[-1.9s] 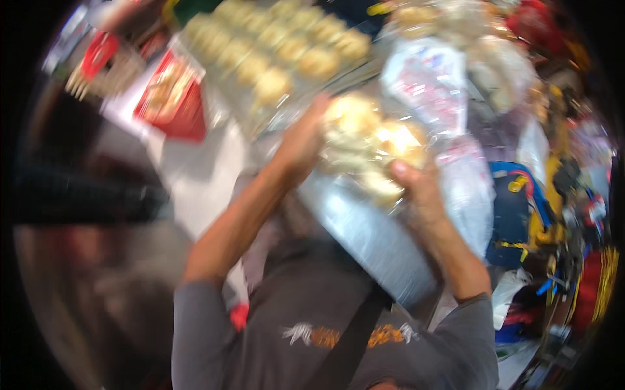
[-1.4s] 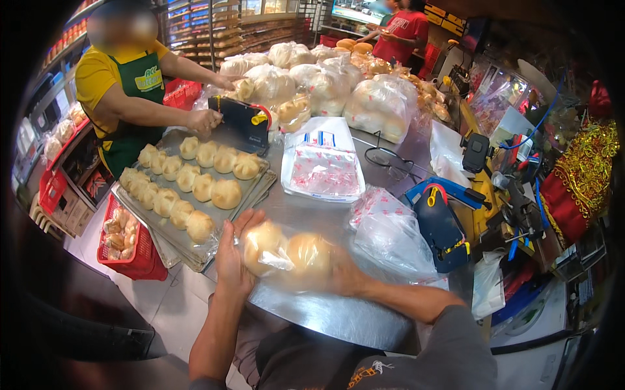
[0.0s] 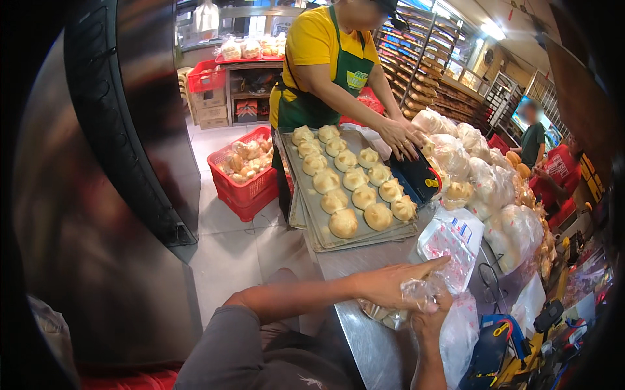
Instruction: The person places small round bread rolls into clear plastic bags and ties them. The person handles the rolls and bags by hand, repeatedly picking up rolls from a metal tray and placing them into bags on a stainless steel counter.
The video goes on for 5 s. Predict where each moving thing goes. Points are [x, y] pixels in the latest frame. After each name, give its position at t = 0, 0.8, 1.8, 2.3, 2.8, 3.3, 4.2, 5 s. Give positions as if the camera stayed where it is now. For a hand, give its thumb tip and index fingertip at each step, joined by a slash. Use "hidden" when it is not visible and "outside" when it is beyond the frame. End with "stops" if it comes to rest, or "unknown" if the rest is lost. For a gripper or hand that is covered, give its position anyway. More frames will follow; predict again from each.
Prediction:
clear bag filled with bread rolls: [393, 307] [382, 320] [405, 300] [352, 379] [446, 377] [444, 337] hidden [464, 231]
left hand: [431, 306]/[445, 259] [407, 290]/[405, 301] [404, 242]/[430, 258] [374, 374]/[387, 375] outside/[480, 371] [452, 382]/[466, 363] [480, 245]/[499, 241] [438, 271]/[436, 268]
right hand: [413, 288]/[415, 281] [395, 289]/[402, 266] [420, 332]/[431, 313] [403, 371]/[409, 361] [489, 383]/[493, 384] [471, 383]/[469, 381] [488, 379]/[500, 369] [440, 276]/[455, 260]

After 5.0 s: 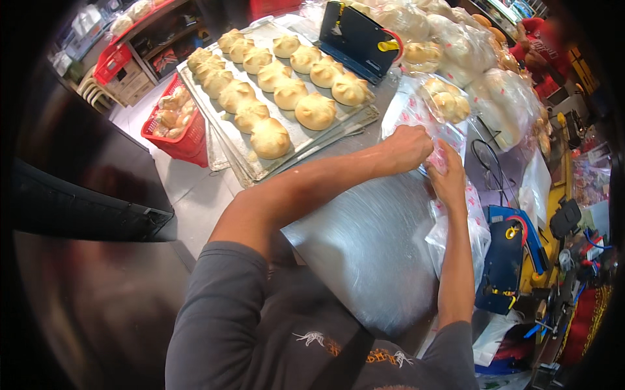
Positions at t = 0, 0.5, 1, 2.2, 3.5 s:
clear plastic bag: [430, 146] [432, 154] [401, 133] [402, 136] [409, 133]
left hand: [422, 158]/[418, 154] [444, 162]/[438, 152] [389, 160]/[388, 156] [375, 160]/[385, 146] [383, 143]/[381, 136]
right hand: [426, 164]/[440, 141] [432, 163]/[439, 156] [401, 165]/[410, 149] [422, 154]/[420, 154] [381, 174]/[387, 170]

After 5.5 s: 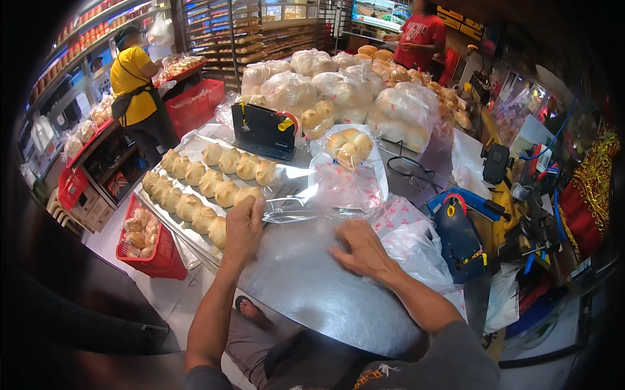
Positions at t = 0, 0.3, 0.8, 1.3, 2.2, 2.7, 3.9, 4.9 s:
clear plastic bag: [308, 208] [326, 205] [324, 217] [310, 232] [288, 216] [301, 248] [317, 233] [305, 266]
left hand: [266, 209]/[263, 212] [299, 213]/[295, 212] [308, 232]/[306, 236] [289, 226]/[291, 234] [250, 221]/[249, 231] [308, 88]/[301, 85] [313, 234]/[316, 229] [291, 264]/[296, 258]
right hand: [332, 240]/[340, 228] [322, 241]/[330, 214] [313, 243]/[314, 224] [325, 219]/[322, 225] [406, 166]/[399, 171] [318, 240]/[317, 238] [330, 224]/[334, 216] [264, 204]/[262, 182]

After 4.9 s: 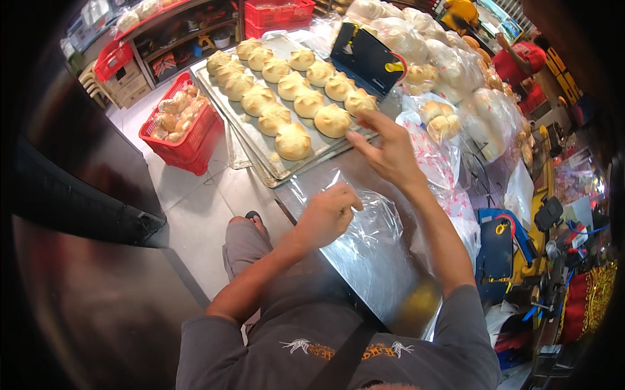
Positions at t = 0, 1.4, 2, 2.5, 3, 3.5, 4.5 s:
clear plastic bag: [361, 216] [357, 217] [379, 224] [375, 217] [373, 212] [364, 201] [352, 195]
pair of round bread rolls: [321, 112] [335, 114] [396, 211] [404, 231] [408, 221] [402, 208] [371, 187]
left hand: [347, 209]/[357, 205] [343, 208]/[356, 195] [363, 209]/[394, 181] [365, 221]/[395, 189] [374, 212]/[404, 182] [376, 218]/[411, 193] [358, 238]/[379, 229]
right hand: [351, 136]/[357, 113] [325, 127]/[326, 101] [384, 220]/[383, 194] [401, 217]/[374, 202] [396, 215]/[379, 196] [379, 222]/[386, 191] [374, 123]/[388, 105]

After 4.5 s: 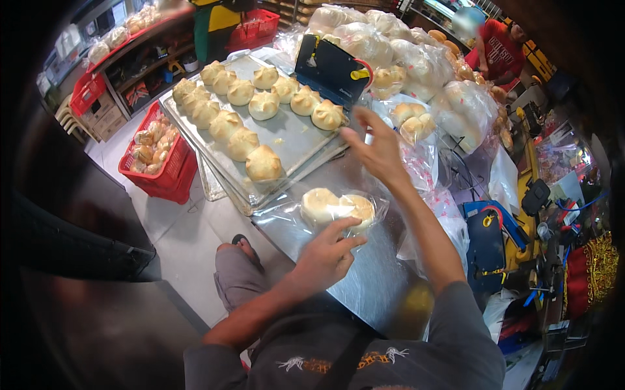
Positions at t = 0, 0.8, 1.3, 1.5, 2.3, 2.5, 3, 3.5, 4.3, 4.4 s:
clear plastic bag: [330, 212] [328, 209] [330, 209] [331, 204] [323, 194] [323, 194] [334, 202] [333, 200] [365, 199] [363, 192]
pair of round bread rolls: [338, 209] [338, 209] [338, 209] [338, 209] [338, 209] [338, 209] [315, 213] [317, 223] [362, 234] [360, 229]
pair of round bread rolls: [316, 108] [314, 106] [323, 127] [327, 121] [374, 218] [381, 221] [346, 189] [342, 186] [370, 198] [366, 186]
single round bread roll: [286, 90] [286, 90] [295, 116] [296, 105] stops
left hand: [342, 253]/[362, 242] [341, 251]/[351, 243] [335, 245]/[354, 233] [335, 244]/[357, 229] [353, 228]/[372, 192] [357, 226]/[378, 192] [392, 234]/[398, 217] [409, 231]/[417, 209] [384, 193]/[376, 112] [373, 197]/[358, 114]
right hand: [344, 135]/[357, 114] [296, 110]/[315, 98] [323, 135]/[325, 121] [319, 135]/[331, 114] [365, 235]/[381, 194] [376, 242]/[390, 200] [376, 231]/[388, 204] [378, 214]/[392, 188] [402, 170]/[396, 160] [395, 164]/[390, 152]

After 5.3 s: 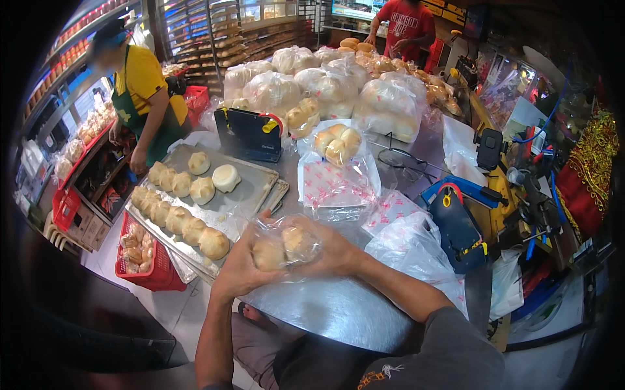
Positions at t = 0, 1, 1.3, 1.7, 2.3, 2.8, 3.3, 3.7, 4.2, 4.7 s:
clear plastic bag: [285, 244] [279, 253] [277, 252] [268, 263] [259, 265] [261, 262] [264, 257] [292, 267] [295, 266] [307, 276]
pair of round bread rolls: [285, 259] hidden hidden hidden hidden [265, 276] [268, 272] [297, 281] [299, 282] [312, 286]
pair of round bread rolls: [284, 247] [281, 261] [283, 264] [279, 258] [274, 250] [270, 244] [267, 242] [304, 252] [302, 256] [311, 272]
left hand: [293, 274]/[269, 214] [308, 271]/[285, 239] [304, 270]/[290, 246] [292, 280]/[283, 256] [287, 256]/[280, 235] [223, 234]/[252, 224] [204, 232]/[231, 216] [245, 234]/[273, 222] [245, 236]/[273, 222] [253, 247]/[281, 231]
right hand: [295, 274]/[283, 226] [284, 255]/[273, 238] [270, 242]/[273, 237] [253, 268]/[254, 256] [242, 268]/[232, 243] [299, 282]/[269, 272] [306, 261]/[300, 220] [315, 275]/[308, 235] [323, 288]/[307, 251] [327, 277]/[312, 245]

